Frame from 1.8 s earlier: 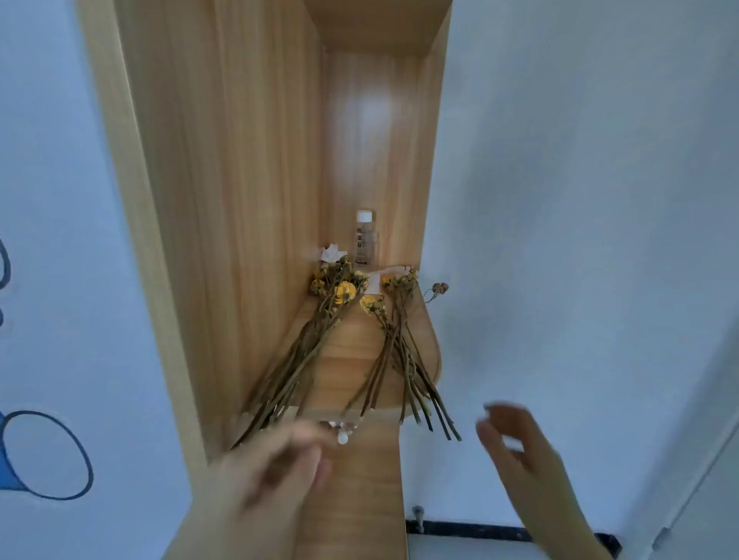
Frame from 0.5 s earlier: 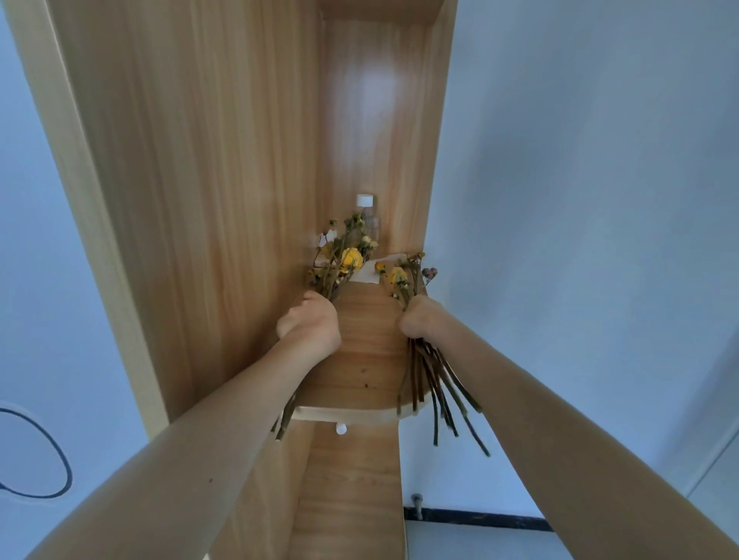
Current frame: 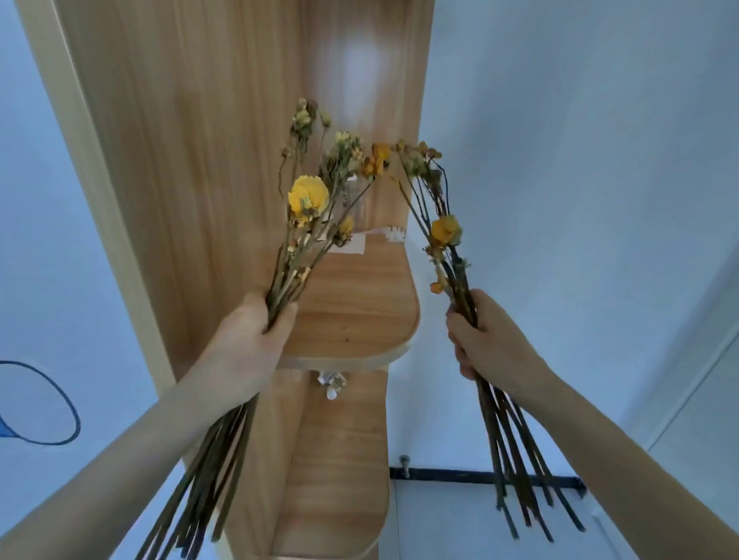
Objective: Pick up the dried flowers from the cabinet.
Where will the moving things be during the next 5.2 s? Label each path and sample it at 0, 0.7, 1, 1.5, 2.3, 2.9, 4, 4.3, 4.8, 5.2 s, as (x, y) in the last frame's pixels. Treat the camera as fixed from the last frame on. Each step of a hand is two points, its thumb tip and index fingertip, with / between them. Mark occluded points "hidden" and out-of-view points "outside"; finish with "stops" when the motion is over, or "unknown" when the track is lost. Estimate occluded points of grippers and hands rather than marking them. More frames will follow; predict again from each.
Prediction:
bunch of dried flowers with large yellow rose: (283, 289) outside outside outside outside hidden hidden hidden hidden hidden
bunch of dried flowers with orange buds: (464, 306) outside outside outside hidden hidden hidden hidden hidden hidden
left hand: (292, 302)/(280, 322) outside outside outside outside unknown
right hand: (448, 313)/(450, 319) outside outside outside unknown

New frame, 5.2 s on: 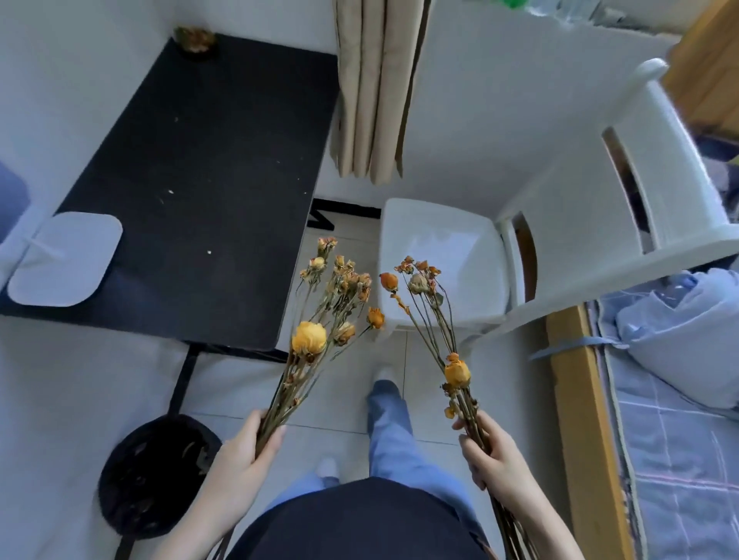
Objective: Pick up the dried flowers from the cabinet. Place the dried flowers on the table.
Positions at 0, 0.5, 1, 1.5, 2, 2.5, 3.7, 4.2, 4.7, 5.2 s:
bunch of dried flowers with large yellow rose: (289, 390) (330, 279) (268, 227) (193, 200) (186, 135) (212, 60) (241, 68) (241, 68) (241, 68) hidden
bunch of dried flowers with orange buds: (464, 401) (472, 263) (403, 202) (334, 145) (279, 79) (240, 31) (249, 48) (249, 48) (249, 48) hidden
glass vase with petals: (193, 32) (193, 32) (193, 32) (193, 32) (193, 32) (193, 32) (193, 32) (168, 4) outside (159, 16)
left hand: (285, 427)/(284, 429) (334, 309)/(334, 316) (274, 257)/(273, 259) (209, 229)/(208, 227) (211, 156)/(212, 155) (224, 68)/(231, 70) (211, 42)/(197, 43) outside outside (222, 2)/outside
right hand: (467, 441)/(456, 433) (483, 292)/(469, 286) (414, 230)/(403, 224) (349, 166)/(341, 165) (296, 101)/(290, 98) (246, 52)/(239, 51) (236, 40)/(229, 43) outside outside outside

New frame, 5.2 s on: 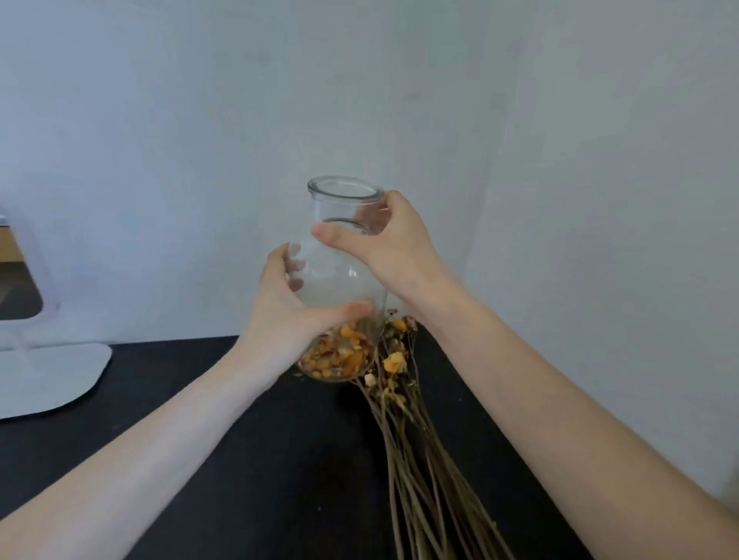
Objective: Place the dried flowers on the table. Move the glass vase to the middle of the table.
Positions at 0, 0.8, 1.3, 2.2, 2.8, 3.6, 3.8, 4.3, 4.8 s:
glass vase with petals: (342, 283) (170, 490) (167, 483) (168, 493) stops
dried stem with pale roses: hidden hidden hidden (383, 431) (381, 432) (356, 440) (356, 442) (354, 436) (350, 373)
dried stem with small orange roses: hidden hidden hidden hidden hidden (430, 418) (435, 411) (442, 394) (435, 315)
left hand: (378, 309)/(301, 240) (200, 539)/(138, 421) (191, 544)/(131, 403) (391, 421)/(377, 436) (380, 410)/(378, 436) (355, 422)/(351, 447) (354, 424)/(350, 450) (352, 421)/(352, 445) (353, 359)/(362, 378)
right hand: (310, 223)/(351, 200) (95, 450)/(173, 378) (104, 443)/(187, 360) (418, 410)/(424, 401) (413, 410)/(431, 411) (426, 414)/(431, 428) (434, 404)/(436, 416) (441, 387)/(434, 402) (434, 308)/(419, 319)

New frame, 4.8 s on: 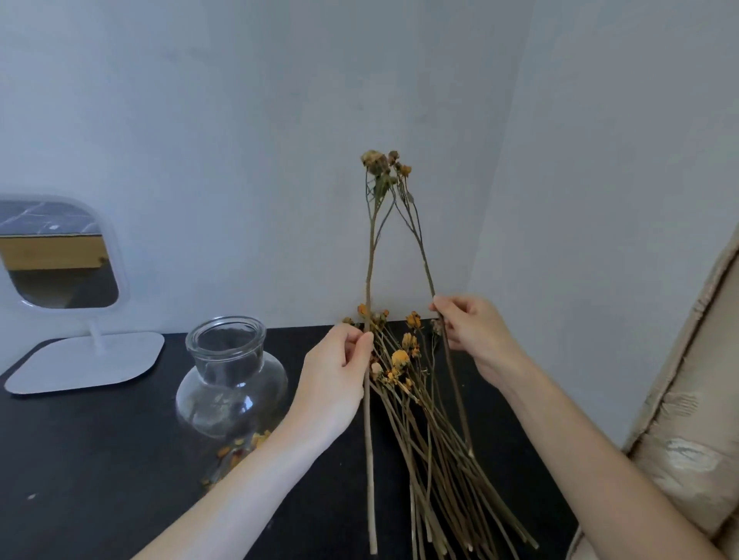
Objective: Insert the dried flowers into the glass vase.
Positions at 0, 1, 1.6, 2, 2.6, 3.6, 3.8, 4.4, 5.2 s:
dried stem with pale roses: (367, 329) (136, 163) (279, 273) stops
dried stem with small orange roses: (435, 303) (316, 165) (323, 169) (318, 188) (309, 216) (274, 281) (276, 282) (278, 282) (301, 285)
left hand: (369, 332)/(375, 347) (166, 224)/(176, 241) (206, 323)/(217, 305) (250, 380)/(240, 330) (279, 368)/(240, 333) (287, 359)/(260, 329) (294, 353)/(259, 328) (302, 346)/(252, 331) (396, 411)/(385, 413)
right hand: (435, 296)/(423, 306) (337, 178)/(319, 193) (343, 176)/(324, 187) (337, 192)/(321, 204) (321, 226)/(312, 233) (267, 305)/(277, 322) (264, 311)/(280, 327) (278, 289)/(291, 307) (432, 383)/(434, 381)

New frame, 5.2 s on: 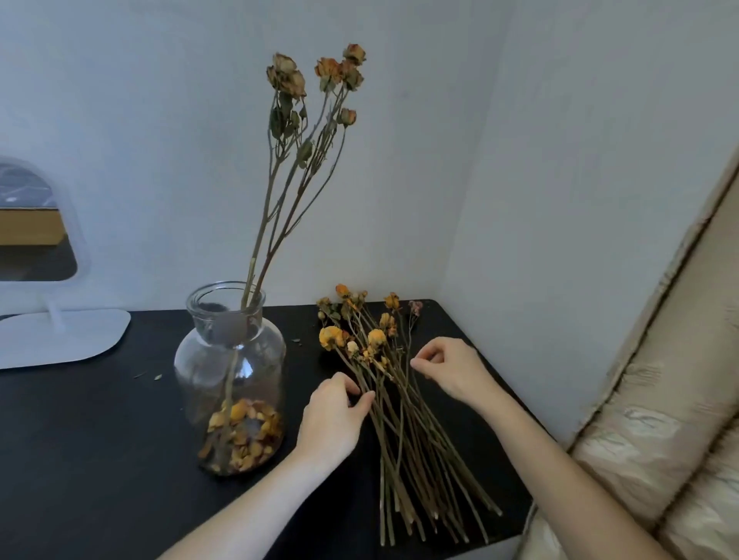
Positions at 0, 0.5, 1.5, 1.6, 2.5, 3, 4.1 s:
branched dried stem with leaves and yellow buds: hidden (365, 394) (362, 372) (361, 364) (447, 306) (214, 181) (171, 240)
large dried yellow rose: (360, 381) (368, 382) (391, 342) (401, 335) (456, 287) (427, 274) (371, 273)
left hand: (372, 387)/(361, 390) (366, 386)/(370, 407) (365, 364)/(364, 381) (364, 355)/(365, 374) (434, 328)/(444, 356) (216, 272)/(249, 306) (194, 246)/(198, 254)
right hand: (409, 360)/(411, 358) (363, 377)/(372, 380) (386, 340)/(393, 363) (396, 329)/(398, 353) (449, 284)/(443, 290) (422, 263)/(414, 274) (367, 266)/(359, 271)

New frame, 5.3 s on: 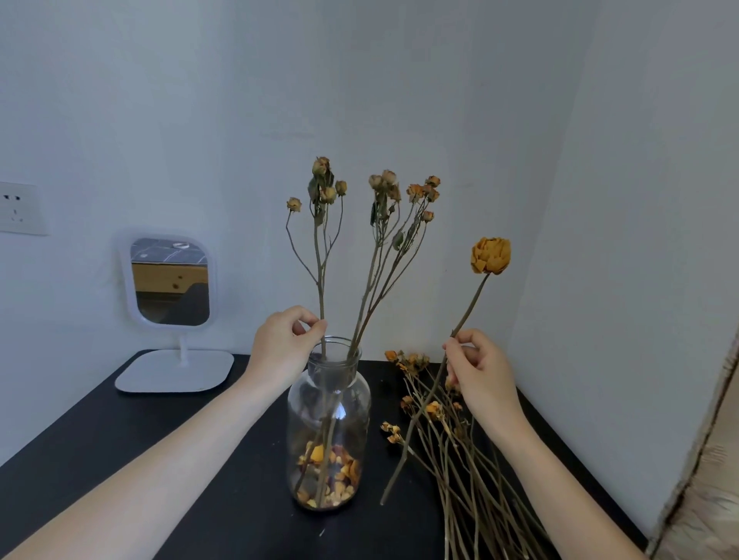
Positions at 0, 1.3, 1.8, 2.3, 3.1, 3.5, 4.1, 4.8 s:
glass vase with petals: (328, 427) (343, 419) (349, 405) stops
branched dried stem with leaves and yellow buds: (322, 323) (334, 310) stops
large dried yellow rose: (450, 344) (496, 249) (395, 301) (379, 324) (376, 334) stops
dried stem with small pale buds: (425, 465) (425, 465) (425, 465) (425, 465) (425, 465) (425, 465) (432, 438) (437, 382)
small dried yellow rose: hidden hidden hidden hidden (461, 453) (461, 453) (467, 457) (486, 400)
left hand: (322, 315)/(322, 326) (377, 381)/(346, 348) (375, 379)/(352, 344) (374, 378)/(353, 342) (397, 456)/(418, 438) (429, 451)/(420, 468) (431, 424)/(429, 447) (430, 368)/(440, 380)
right hand: (444, 340)/(438, 343) (499, 236)/(493, 248) (387, 302)/(388, 310) (372, 315)/(375, 323) (434, 345)/(433, 345) (466, 435)/(466, 435) (461, 452)/(469, 460) (476, 395)/(476, 405)

